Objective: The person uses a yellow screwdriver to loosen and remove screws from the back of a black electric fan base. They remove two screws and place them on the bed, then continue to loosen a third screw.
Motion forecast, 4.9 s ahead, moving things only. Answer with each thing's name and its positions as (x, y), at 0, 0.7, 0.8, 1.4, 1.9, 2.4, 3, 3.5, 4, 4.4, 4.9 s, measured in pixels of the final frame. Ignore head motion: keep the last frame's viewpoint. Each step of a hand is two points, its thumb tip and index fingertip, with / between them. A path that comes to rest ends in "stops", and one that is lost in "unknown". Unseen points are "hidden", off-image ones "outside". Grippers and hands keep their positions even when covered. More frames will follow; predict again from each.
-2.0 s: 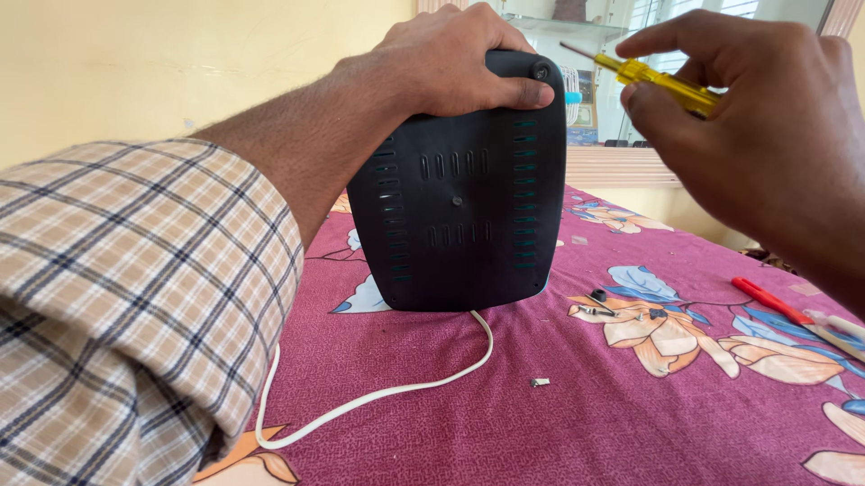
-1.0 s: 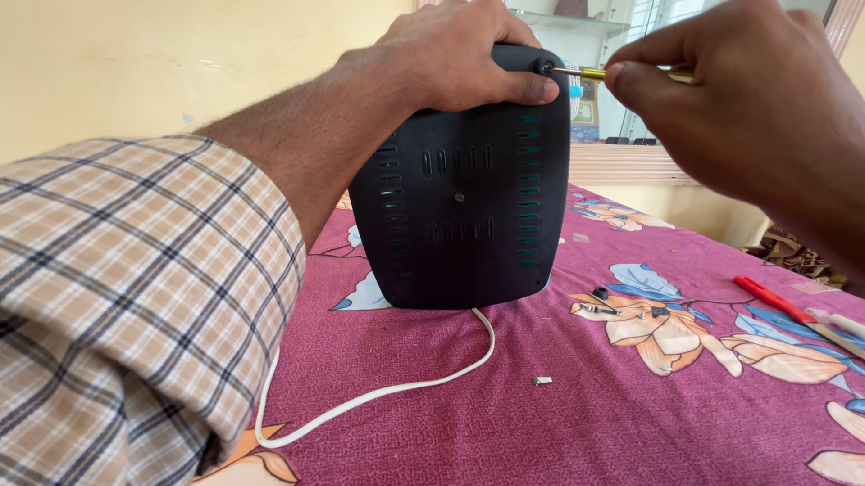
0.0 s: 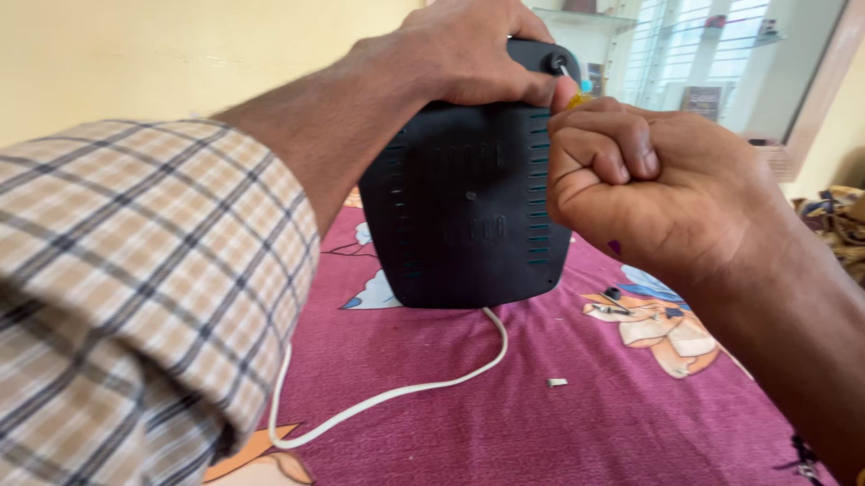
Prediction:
yellow screwdriver: (578, 100) (686, 121) (691, 92) (661, 88) (658, 83) (615, 69) (617, 107) (631, 106) (681, 95) (656, 78) (621, 81)
left hand: (559, 107)/(549, 64) (570, 102)/(546, 59) (574, 101)/(548, 58) (574, 103)/(541, 66) stops
right hand: (599, 122)/(581, 90) (678, 88)/(650, 110) (691, 83)/(673, 92) (646, 109)/(637, 74) (645, 94)/(635, 70) (634, 69)/(635, 70) (623, 86)/(637, 98) (659, 88)/(613, 110) (661, 111)/(655, 86) (639, 88)/(635, 62) (647, 84)/(637, 83)

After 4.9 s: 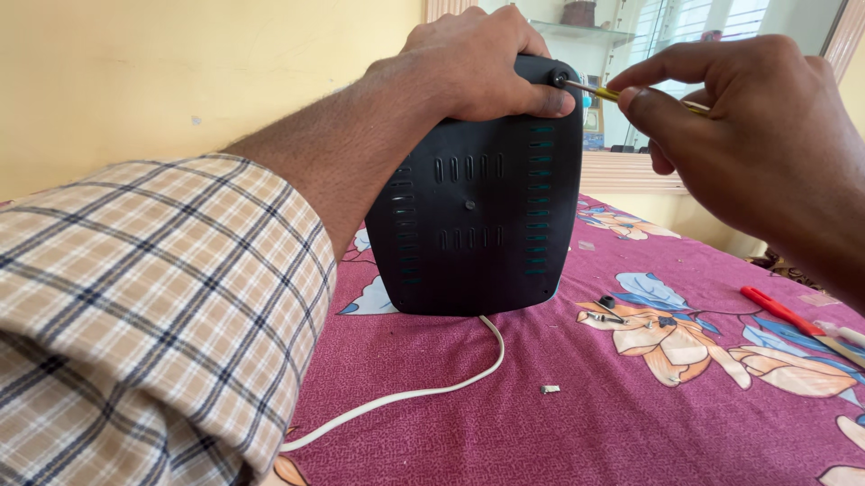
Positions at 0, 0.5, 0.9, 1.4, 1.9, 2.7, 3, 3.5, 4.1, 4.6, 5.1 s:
yellow screwdriver: (610, 94) (596, 88) (601, 96) (587, 102) (651, 120) (639, 95) (604, 85) (595, 97) (597, 100) (630, 135) (674, 153)
left hand: (570, 118)/(537, 77) (566, 115)/(533, 79) (570, 118)/(539, 85) (560, 116)/(536, 84) (568, 112)/(535, 80) (574, 117)/(535, 84) (572, 115)/(538, 87) (570, 118)/(542, 81) (566, 122)/(548, 77) (572, 105)/(544, 79) (560, 132)/(545, 77)
right hand: (634, 98)/(625, 96) (628, 83)/(616, 92) (625, 91)/(621, 107) (622, 120)/(587, 112) (649, 91)/(638, 112) (623, 109)/(625, 89) (620, 83)/(625, 80) (606, 93)/(588, 124) (655, 108)/(597, 104) (655, 121)/(601, 132) (675, 122)/(659, 130)

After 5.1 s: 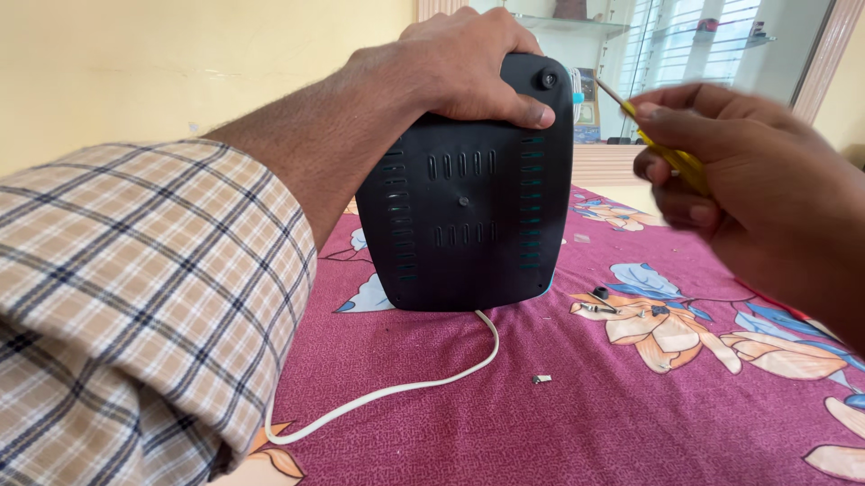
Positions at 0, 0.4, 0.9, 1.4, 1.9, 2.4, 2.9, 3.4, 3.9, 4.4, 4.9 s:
yellow screwdriver: (657, 143) (624, 97) (583, 84) (582, 99) (585, 95) (576, 90) (644, 127) (579, 90) (602, 97) (582, 85) (602, 83)
left hand: (546, 126)/(530, 73) (555, 109)/(527, 71) (558, 107)/(530, 71) (555, 107)/(531, 75) stops
right hand: (656, 113)/(643, 121) (603, 105)/(594, 87) (594, 95)/(609, 90) (601, 110)/(602, 107) (583, 79)/(585, 121) (641, 113)/(675, 86) (600, 95)/(596, 112) (598, 82)/(608, 87) (598, 114)/(604, 82) (599, 67)/(600, 92) (595, 103)/(607, 89)

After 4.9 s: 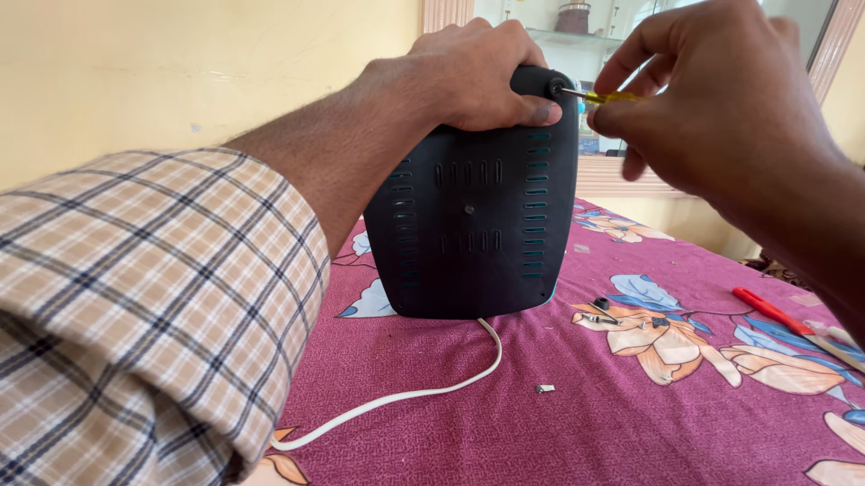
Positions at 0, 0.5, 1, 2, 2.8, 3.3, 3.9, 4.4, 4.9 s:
yellow screwdriver: (611, 97) (631, 105) (615, 120) (631, 122) (587, 103) (591, 111) (671, 238) (648, 299) (658, 296)
left hand: (558, 121)/(534, 80) (557, 122)/(539, 75) (554, 119)/(538, 75) (557, 120)/(537, 86) (557, 118)/(540, 78) (557, 116)/(540, 82) (536, 120)/(512, 69) (524, 184)/(531, 166) (624, 317)/(621, 280)
right hand: (603, 117)/(616, 103) (591, 99)/(601, 103) (611, 86)/(598, 107) (602, 136)/(605, 125) (596, 109)/(596, 123) (626, 116)/(608, 117) (657, 202)/(642, 225) (621, 268)/(614, 266) (643, 269)/(643, 259)

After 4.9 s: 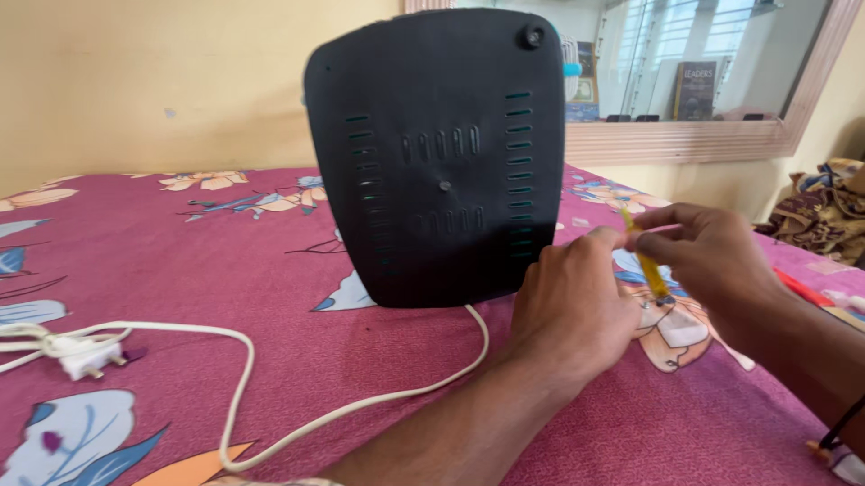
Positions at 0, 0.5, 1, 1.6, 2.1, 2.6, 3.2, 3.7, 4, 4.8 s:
yellow screwdriver: (649, 267) (650, 273) (638, 287) (662, 290) stops
left hand: (612, 291)/(610, 253) (598, 308)/(604, 247) (574, 323)/(577, 306) (604, 279)/(616, 260) (692, 376)/(659, 344) (661, 253)/(653, 260) (638, 235)/(635, 246) (639, 245)/(637, 249) (632, 286)/(611, 249) (604, 265)/(596, 259)
right hand: (635, 240)/(635, 229) (650, 283)/(656, 266) (649, 279)/(651, 268) (637, 280)/(636, 277) (690, 265)/(682, 261) (680, 257)/(672, 255) (644, 257)/(646, 245) (658, 248)/(652, 248) (675, 248)/(671, 247) (659, 260)/(658, 263)

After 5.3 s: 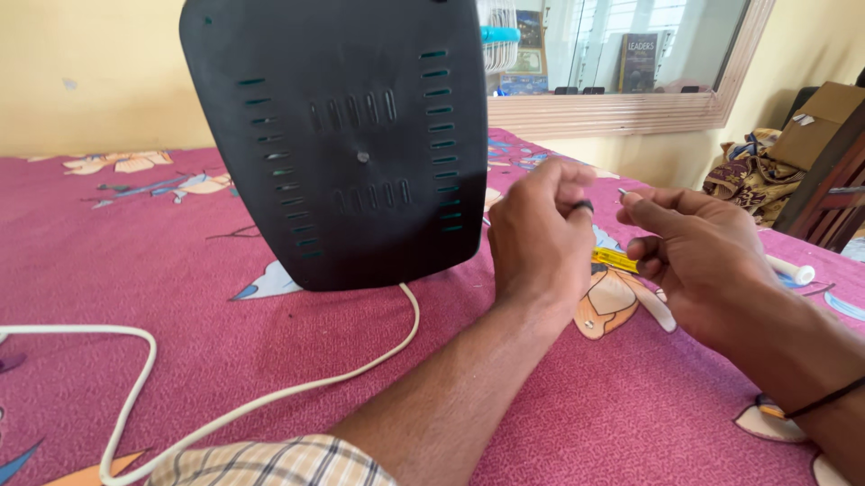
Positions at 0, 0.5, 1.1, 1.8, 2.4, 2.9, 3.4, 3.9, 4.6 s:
black rubber foot: (581, 207) (560, 109) (441, 9) (424, 15) (441, 25) (450, 19) (461, 4) outside (465, 32)
small loose silver screw: (622, 192) (612, 173) (491, 29) (429, 13) (441, 33) hidden hidden hidden (473, 26)
left hand: (581, 206)/(588, 178) (565, 116)/(542, 78) (451, 11)/outside (421, 24)/outside (423, 37)/outside (432, 29)/outside (431, 11)/outside (458, 21)/(473, 9) outside
right hand: (631, 199)/(627, 203) (623, 177)/(617, 185) (507, 40)/(508, 57) (455, 21)/(452, 35) (457, 44)/(460, 53) (460, 30)/(460, 37) (469, 20)/(473, 27) (475, 14)/(476, 32) (473, 39)/(474, 53)

